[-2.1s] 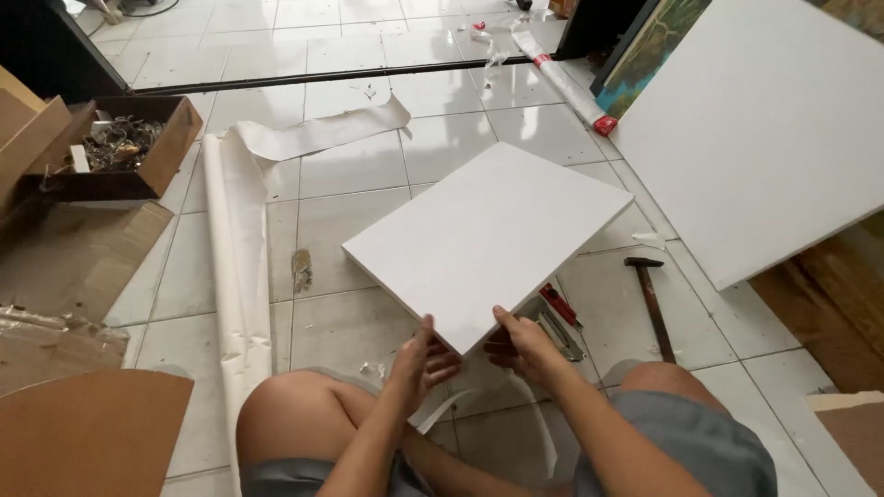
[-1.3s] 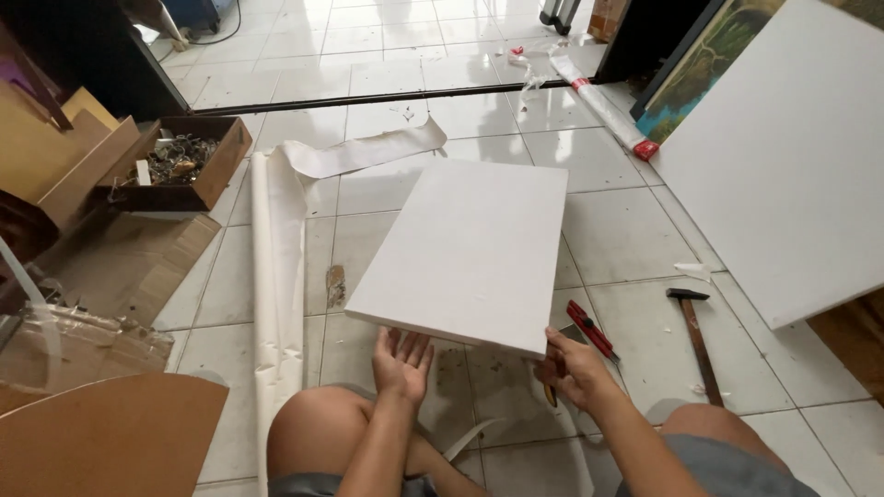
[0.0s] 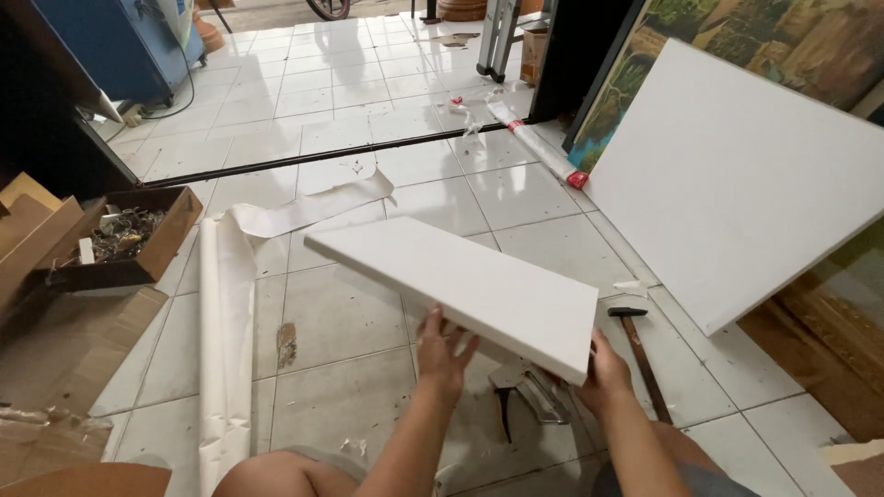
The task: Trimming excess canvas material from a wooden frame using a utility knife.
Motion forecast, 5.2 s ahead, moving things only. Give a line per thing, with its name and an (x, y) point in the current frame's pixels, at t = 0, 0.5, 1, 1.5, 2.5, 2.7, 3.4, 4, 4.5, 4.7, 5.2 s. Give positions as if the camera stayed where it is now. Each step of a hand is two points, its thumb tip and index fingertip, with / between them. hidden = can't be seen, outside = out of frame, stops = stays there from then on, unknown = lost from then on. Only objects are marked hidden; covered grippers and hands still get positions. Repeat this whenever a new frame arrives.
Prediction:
canvas stretched on wooden frame: (463, 287) (396, 287) (374, 176) (426, 326) (379, 312) (383, 311) (365, 307) (383, 302) (359, 307) stops
red utility knife: (523, 355) (523, 355) (523, 355) (523, 355) (523, 355) (523, 355) (523, 355) (525, 332) (529, 318) (506, 325) (488, 333)
left hand: (439, 307)/(447, 308) (362, 293)/(360, 296) (367, 172)/(353, 147) (415, 383)/(441, 363) (343, 375)/(344, 346) (372, 379)/(354, 341) (404, 373)/(387, 361) (467, 368)/(459, 338) (485, 348)/(484, 334) (490, 346)/(492, 346) (492, 348)/(492, 347)
right hand: (587, 326)/(576, 332) (523, 325)/(502, 325) (464, 259)/(444, 284) (581, 311)/(570, 327) (501, 368)/(495, 369) (516, 357)/(510, 353) (523, 380)/(512, 363) (543, 366)/(550, 340) (576, 343)/(579, 352) (536, 364)/(536, 367) (521, 371)/(507, 383)

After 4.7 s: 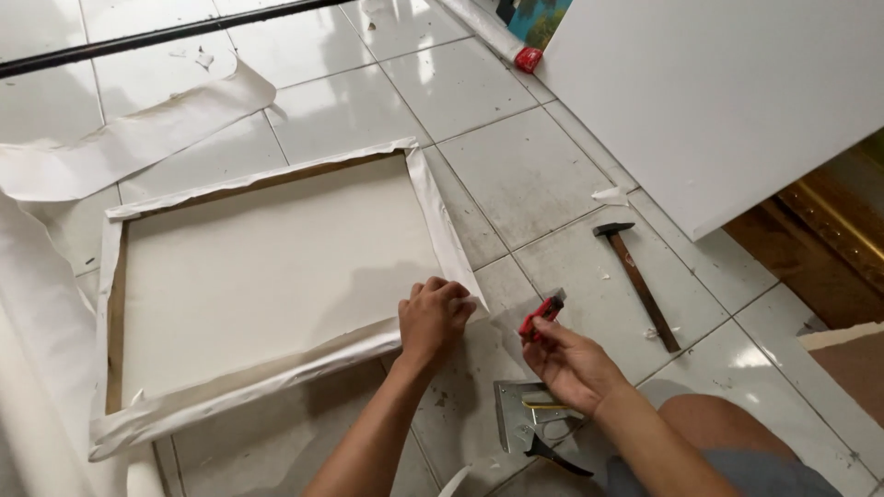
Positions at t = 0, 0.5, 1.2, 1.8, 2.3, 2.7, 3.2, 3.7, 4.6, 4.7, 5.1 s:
red utility knife: (543, 316) (517, 336) (498, 337) (486, 361) (526, 321) (522, 318) (511, 309) (514, 309) (492, 304) (497, 305) (499, 310)
left hand: (469, 303)/(469, 301) (474, 308)/(473, 305) (482, 305)/(478, 306) (475, 303)/(475, 303) (480, 295)/(451, 313) (463, 302)/(468, 310) (468, 308)/(457, 293) (463, 310)/(464, 287) (460, 316)/(472, 280) stops
right hand: (537, 322)/(535, 324) (521, 334)/(504, 350) (494, 341)/(491, 352) (484, 349)/(479, 362) (527, 332)/(528, 346) (522, 325)/(523, 337) (515, 314)/(512, 310) (518, 316)/(515, 305) (497, 314)/(497, 305) (504, 314)/(504, 306) (508, 318)/(508, 310)

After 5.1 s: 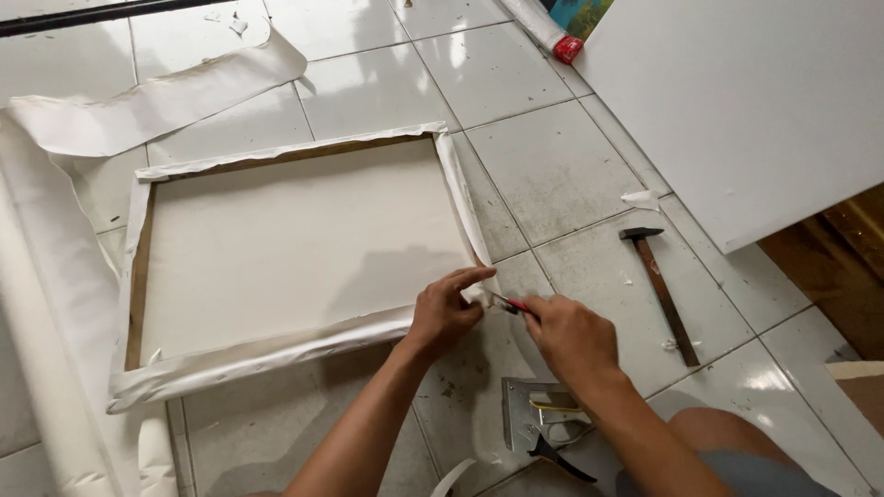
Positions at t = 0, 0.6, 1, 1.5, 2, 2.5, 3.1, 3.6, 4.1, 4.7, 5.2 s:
red utility knife: (518, 305) (518, 341) (507, 372) (488, 363) (486, 368) (479, 363) (469, 369) (494, 355) (491, 350) (477, 363) (483, 350)
left hand: (475, 308)/(494, 271) (468, 325)/(481, 288) (485, 300)/(481, 294) (486, 295)/(481, 291) (482, 293)/(478, 293) (478, 295)/(475, 301) (475, 286)/(472, 283) (459, 307)/(451, 282) (467, 293)/(463, 293) (470, 293)/(452, 301) (450, 299)/(442, 287)
right hand: (525, 314)/(526, 305) (523, 347)/(510, 349) (501, 347)/(492, 354) (487, 337)/(481, 343) (489, 342)/(476, 344) (485, 335)/(473, 339) (467, 339)/(455, 342) (492, 331)/(486, 341) (484, 323)/(481, 331) (467, 336)/(463, 341) (478, 327)/(472, 328)

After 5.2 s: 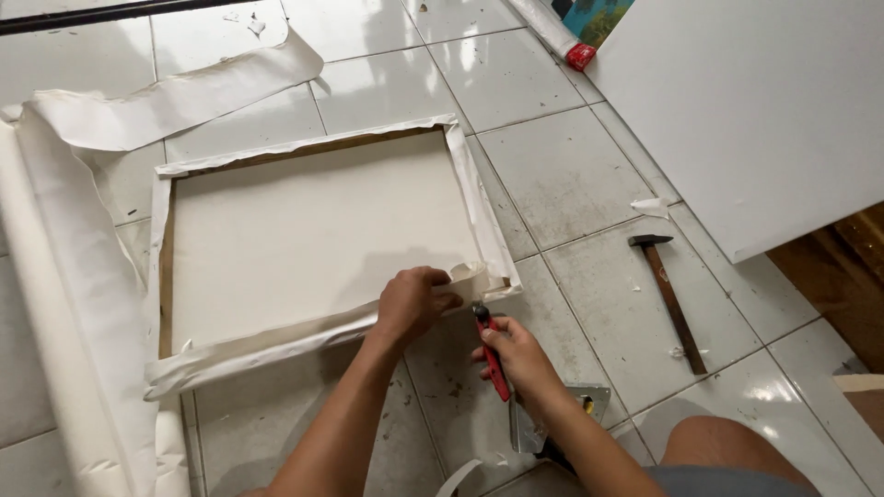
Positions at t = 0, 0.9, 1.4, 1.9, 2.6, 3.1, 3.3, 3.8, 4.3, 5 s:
canvas stretched on wooden frame: (320, 248) (329, 241) (330, 242) (332, 240) (352, 234) (351, 235) (353, 235) (354, 235) (373, 228) (373, 225)
red utility knife: (490, 352) (489, 350) (489, 341) (468, 356) (496, 337) (480, 340) (481, 333) (463, 349) (490, 330) (473, 336)
left hand: (459, 301)/(450, 288) (465, 279)/(460, 280) (467, 273)/(460, 281) (467, 270)/(460, 279) (464, 275)/(460, 283) (465, 275)/(461, 279) (461, 278)/(462, 283) stops
right hand: (486, 329)/(479, 330) (486, 339)/(493, 306) (485, 327)/(492, 298) (461, 341)/(468, 309) (492, 326)/(499, 294) (474, 328)/(481, 295) (476, 322)/(482, 289) (457, 341)/(460, 306) (486, 320)/(494, 290) (467, 327)/(470, 295)

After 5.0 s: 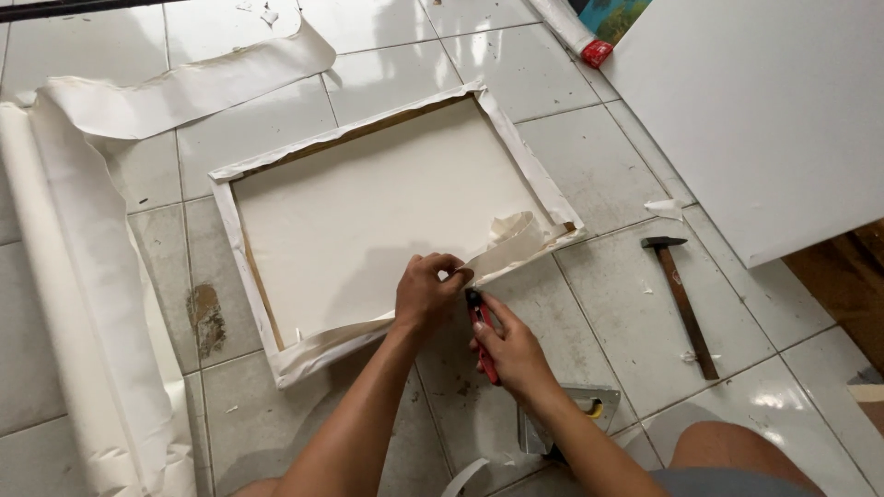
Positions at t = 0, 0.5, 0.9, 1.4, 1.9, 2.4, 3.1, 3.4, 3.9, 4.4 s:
canvas stretched on wooden frame: (384, 221) (393, 220) (407, 211) (409, 213) (426, 199) (423, 197) (442, 172) (442, 170) (438, 170) (429, 171)
red utility knife: (482, 335) (483, 341) (483, 340) (476, 344) (486, 336) (467, 355) (490, 332) (472, 337) (472, 353) (495, 341)
left hand: (467, 271)/(467, 275) (435, 282)/(432, 291) (462, 264)/(462, 272) (429, 305)/(424, 288) (465, 268)/(466, 268) (464, 270)/(438, 273) (463, 273)/(461, 272) (463, 272)/(458, 276) (459, 274)/(451, 278) (454, 324)/(431, 292)
right hand: (476, 326)/(480, 294) (479, 333)/(482, 299) (479, 336)/(477, 297) (472, 335)/(470, 303) (479, 332)/(480, 301) (461, 348)/(450, 316) (486, 330)/(485, 297) (468, 335)/(460, 300) (467, 349)/(461, 317) (492, 336)/(487, 303)

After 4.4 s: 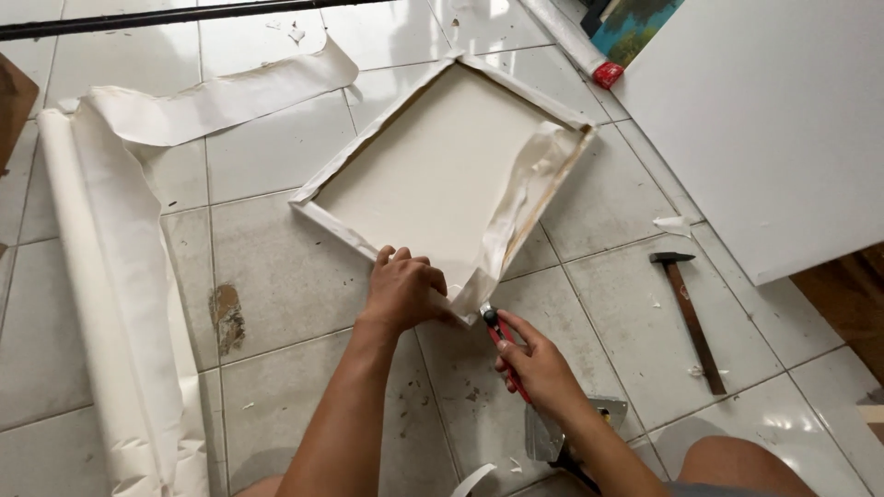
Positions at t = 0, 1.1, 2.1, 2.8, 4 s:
canvas stretched on wooden frame: (445, 182) (401, 175) (401, 177) (399, 175) (391, 189)
red utility knife: (504, 348) (510, 324) (503, 332) (489, 336) (531, 333)
left hand: (464, 330)/(443, 299) (474, 295)/(466, 298) (468, 295)/(457, 303) (469, 294)/(458, 303) (497, 296)/(492, 299)
right hand: (502, 343)/(497, 311) (512, 334)/(499, 300) (503, 336)/(498, 305) (492, 342)/(490, 311) (534, 345)/(530, 316)

